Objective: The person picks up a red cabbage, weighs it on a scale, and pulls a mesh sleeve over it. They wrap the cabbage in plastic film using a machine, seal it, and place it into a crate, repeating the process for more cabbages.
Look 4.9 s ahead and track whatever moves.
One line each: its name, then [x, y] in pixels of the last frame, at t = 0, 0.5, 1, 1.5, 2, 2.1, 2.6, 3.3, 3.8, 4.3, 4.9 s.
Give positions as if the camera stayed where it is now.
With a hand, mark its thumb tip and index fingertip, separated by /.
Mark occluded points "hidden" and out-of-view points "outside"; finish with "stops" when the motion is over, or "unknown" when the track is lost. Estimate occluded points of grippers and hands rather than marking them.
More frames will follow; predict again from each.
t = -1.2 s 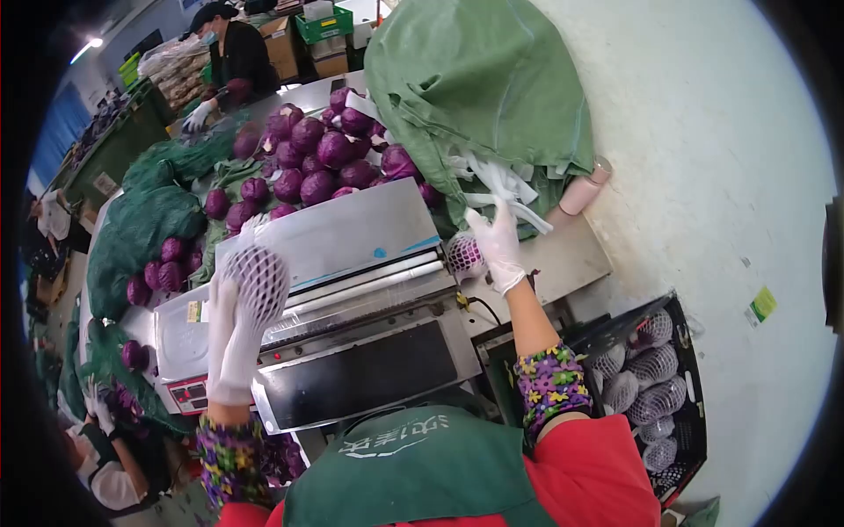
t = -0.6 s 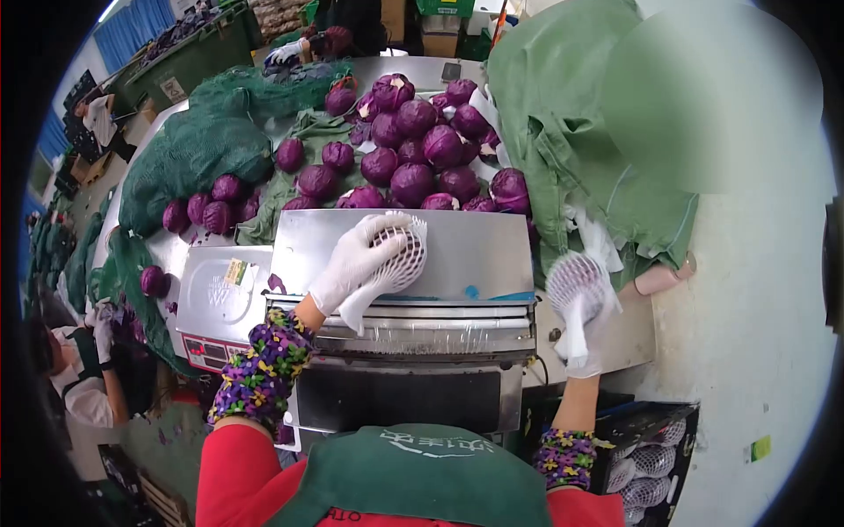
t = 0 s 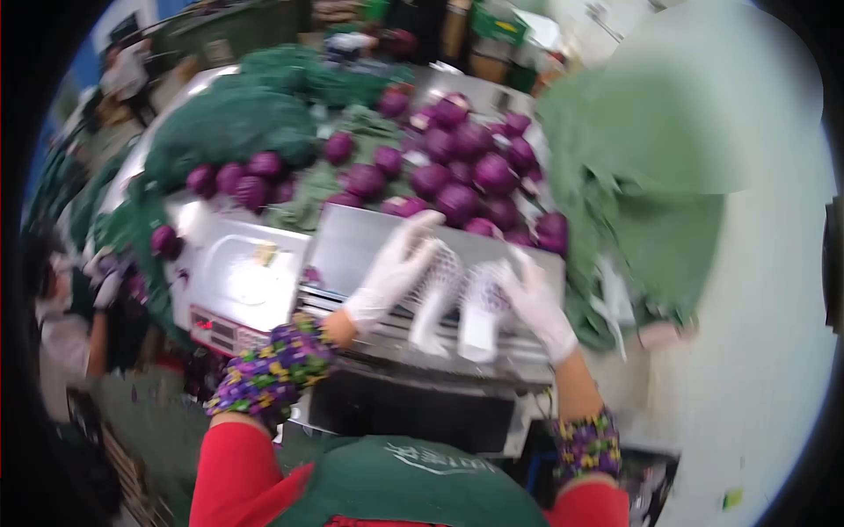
red cabbage in white mesh sleeve: [437, 273] [434, 277] [433, 278] [433, 278] [412, 295] [413, 292] [426, 263] [390, 422] [399, 456] [383, 482] outside
red cabbage in white mesh sleeve: [489, 290] [495, 293] [496, 296] [496, 296] [482, 309] [483, 304] [492, 276] [454, 433] [465, 466] [429, 492] outside
sheet of clear plastic film: hidden hidden [439, 339] [470, 250] [448, 301] [449, 299] [459, 271] [422, 427] [431, 460] [407, 486] outside
left hand: [431, 245]/[434, 234] [412, 250]/[410, 239] [350, 331]/[374, 321] [364, 248]/[422, 240] [388, 296]/[404, 270] [380, 282]/[395, 256] [415, 283]/[424, 229] [333, 428]/[342, 426] [300, 413]/[310, 425] [429, 450]/[437, 451] [510, 517]/[517, 511]
right hand: [506, 269]/[515, 247] [525, 278]/[525, 258] [516, 360]/[508, 349] [554, 294]/[541, 269] [510, 289]/[488, 296] [516, 292]/[508, 278] [488, 319]/[510, 253] [492, 455]/[479, 441] [523, 458]/[520, 469] [442, 480]/[431, 469] outside

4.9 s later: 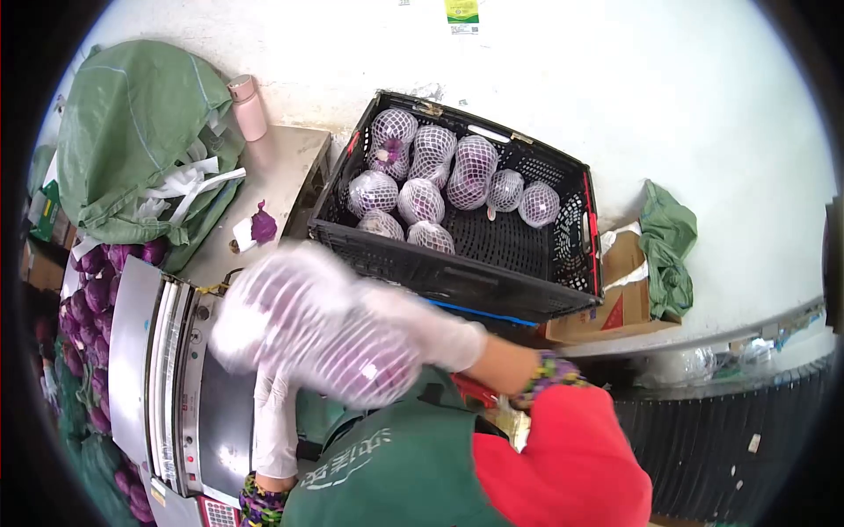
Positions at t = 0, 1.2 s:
clear yellowish jar with shiny lid: [509, 423] [501, 395]
left hand: [272, 371]/[282, 354] [300, 405]/[305, 405]
right hand: [368, 302]/[344, 301] [485, 368]/[473, 360]

